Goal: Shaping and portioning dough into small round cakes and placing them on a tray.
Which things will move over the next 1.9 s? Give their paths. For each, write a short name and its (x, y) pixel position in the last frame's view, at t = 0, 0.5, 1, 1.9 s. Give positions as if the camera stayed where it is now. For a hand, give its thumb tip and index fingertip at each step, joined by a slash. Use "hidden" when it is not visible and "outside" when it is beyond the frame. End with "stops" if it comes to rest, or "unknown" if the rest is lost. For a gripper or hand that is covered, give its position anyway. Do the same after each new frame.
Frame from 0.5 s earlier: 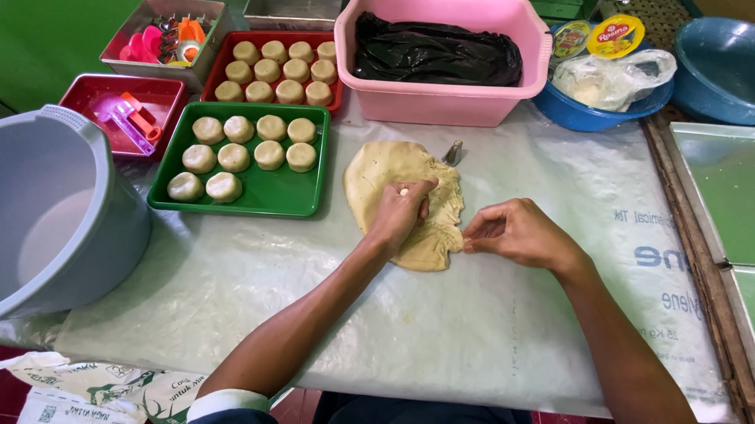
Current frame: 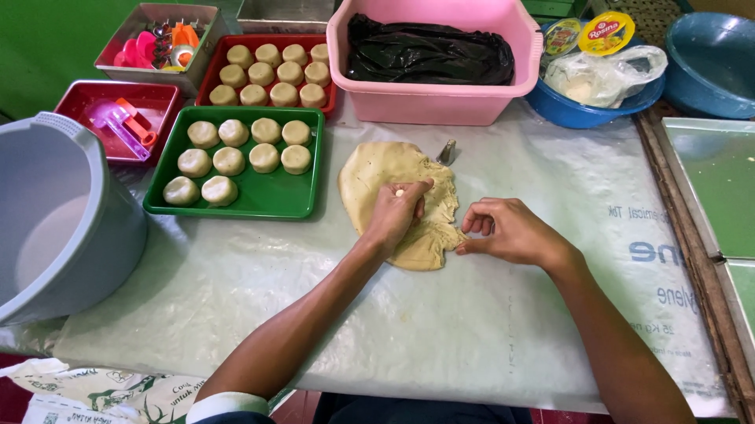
small lump of dough: (399, 193) (398, 192) (402, 194) (424, 188)
tiny scrap of dough: (457, 240) (469, 232) (470, 222) (460, 201)
left hand: (430, 182)/(420, 214) (430, 176)/(422, 213) (435, 183)/(424, 216) (453, 192)/(448, 191)
right hand: (458, 253)/(469, 234) (463, 243)/(467, 229) (469, 228)/(461, 228) (459, 211)/(467, 185)

